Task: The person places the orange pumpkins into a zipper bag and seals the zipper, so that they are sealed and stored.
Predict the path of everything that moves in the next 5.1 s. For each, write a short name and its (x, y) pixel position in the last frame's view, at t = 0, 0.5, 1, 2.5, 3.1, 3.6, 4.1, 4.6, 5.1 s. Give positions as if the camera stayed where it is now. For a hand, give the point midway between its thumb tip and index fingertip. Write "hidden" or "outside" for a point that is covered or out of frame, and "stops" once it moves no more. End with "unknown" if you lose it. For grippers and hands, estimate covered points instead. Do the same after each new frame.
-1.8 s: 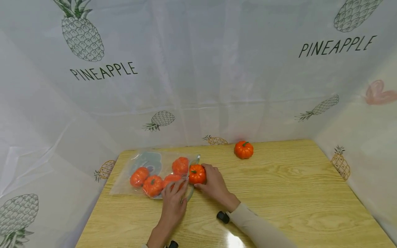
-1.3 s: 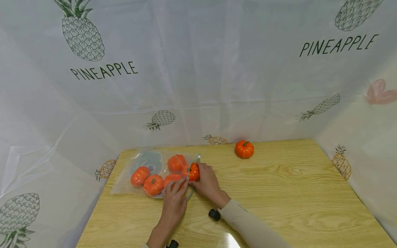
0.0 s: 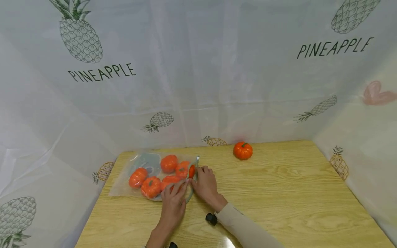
small orange pumpkin: (243, 151) (243, 151) (243, 151) (242, 150) (235, 157) (221, 169) (206, 180) (197, 181) (191, 179)
right hand: (193, 176) (197, 177) (226, 166) (246, 153) (239, 160) (224, 172) (208, 183) (197, 184) (190, 181)

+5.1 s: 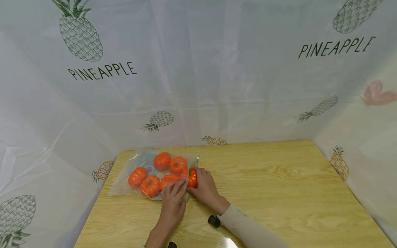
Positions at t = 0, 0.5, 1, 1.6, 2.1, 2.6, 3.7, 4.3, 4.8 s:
small orange pumpkin: (190, 178) (189, 176) (187, 172) (185, 170) stops
left hand: (186, 193) (185, 193) (185, 193) (185, 193) (184, 193) (184, 194) (190, 190) (188, 162) (193, 156)
right hand: (190, 180) (193, 179) (191, 175) (192, 174) (193, 174) (195, 172) (204, 173) (204, 171) (204, 169)

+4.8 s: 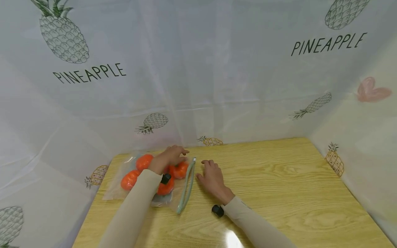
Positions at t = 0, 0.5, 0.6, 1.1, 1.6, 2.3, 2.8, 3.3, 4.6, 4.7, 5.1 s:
left hand: (189, 157) (193, 159) (193, 159) (194, 158) (191, 161) (190, 161) (189, 161) (190, 160) (185, 151) (184, 150) (183, 147)
right hand: (200, 171) (198, 169) (198, 169) (198, 169) (195, 165) (192, 163) (191, 163) (191, 164) (188, 189) (188, 191) (190, 199)

